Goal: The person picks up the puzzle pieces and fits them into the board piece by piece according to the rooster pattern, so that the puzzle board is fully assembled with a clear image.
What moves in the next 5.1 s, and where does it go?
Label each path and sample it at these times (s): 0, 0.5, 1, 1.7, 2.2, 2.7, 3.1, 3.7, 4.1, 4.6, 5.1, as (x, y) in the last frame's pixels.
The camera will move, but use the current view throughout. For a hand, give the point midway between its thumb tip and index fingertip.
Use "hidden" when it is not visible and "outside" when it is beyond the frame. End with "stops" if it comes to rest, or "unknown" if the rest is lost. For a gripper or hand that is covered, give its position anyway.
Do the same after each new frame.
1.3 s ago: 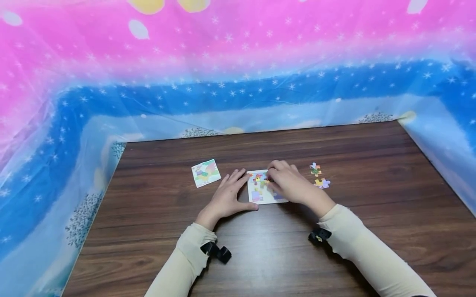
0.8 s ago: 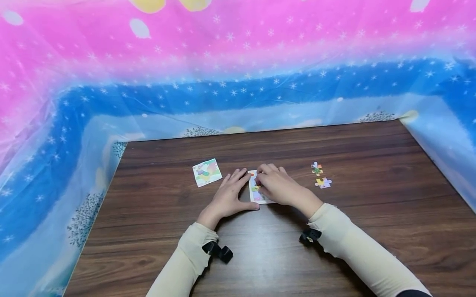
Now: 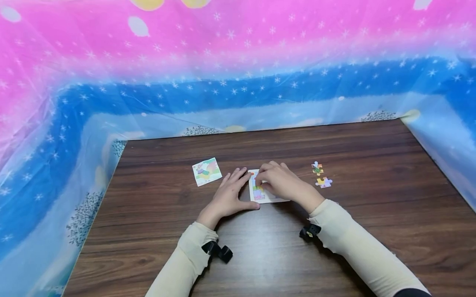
yellow and lilac puzzle piece: (324, 182) (324, 182) (324, 182) (324, 182) (324, 184) (318, 193) (318, 192) (273, 190) (268, 192) stops
right hand: (254, 185) (254, 187) (252, 185) (290, 165) (316, 181) (307, 185) (316, 193) (273, 192) (266, 192) (262, 194) (292, 169)

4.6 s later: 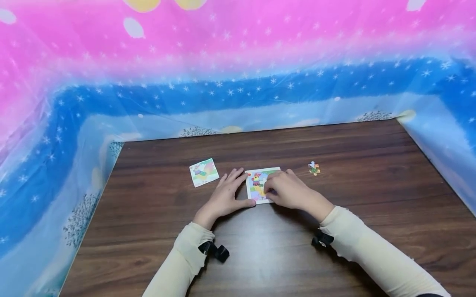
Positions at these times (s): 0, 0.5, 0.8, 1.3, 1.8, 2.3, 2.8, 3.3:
green multicolored puzzle piece: (314, 168) (314, 168) (314, 168) (315, 169) (300, 175) (267, 184) stops
right hand: (259, 194) (289, 170) (307, 168) (305, 171) (292, 177) (262, 182) (258, 184) (258, 184)

